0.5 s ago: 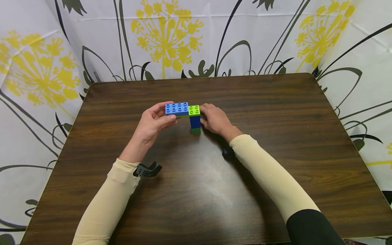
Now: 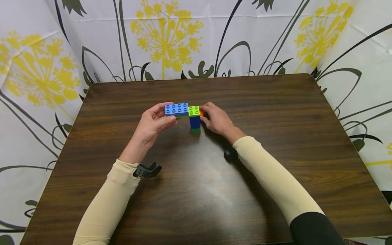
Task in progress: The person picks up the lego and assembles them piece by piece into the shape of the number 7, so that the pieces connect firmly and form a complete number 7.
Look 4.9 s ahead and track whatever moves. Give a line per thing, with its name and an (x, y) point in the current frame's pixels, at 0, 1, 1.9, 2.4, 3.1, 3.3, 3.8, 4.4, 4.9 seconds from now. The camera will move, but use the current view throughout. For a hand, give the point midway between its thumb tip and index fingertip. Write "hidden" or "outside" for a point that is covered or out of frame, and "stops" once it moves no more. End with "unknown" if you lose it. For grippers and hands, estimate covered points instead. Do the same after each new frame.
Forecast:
small orange lego brick: (202, 114) (210, 106) (203, 105) (198, 106) (194, 108) stops
right hand: (192, 114) (203, 107) (195, 106) (190, 107) (186, 109) stops

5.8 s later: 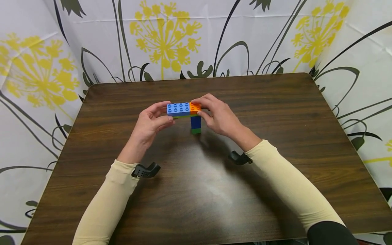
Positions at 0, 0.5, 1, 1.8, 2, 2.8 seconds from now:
blue and green lego assembly: (187, 114) (195, 117) (203, 118) (206, 122) (206, 122) (206, 126)
small orange lego brick: (195, 108) (200, 108) (204, 109) (207, 115) (208, 116) (207, 120)
left hand: (166, 110) (168, 113) (173, 117) (176, 123) (176, 125) (177, 127)
right hand: (187, 109) (194, 107) (200, 107) (203, 114) (204, 116) (203, 120)

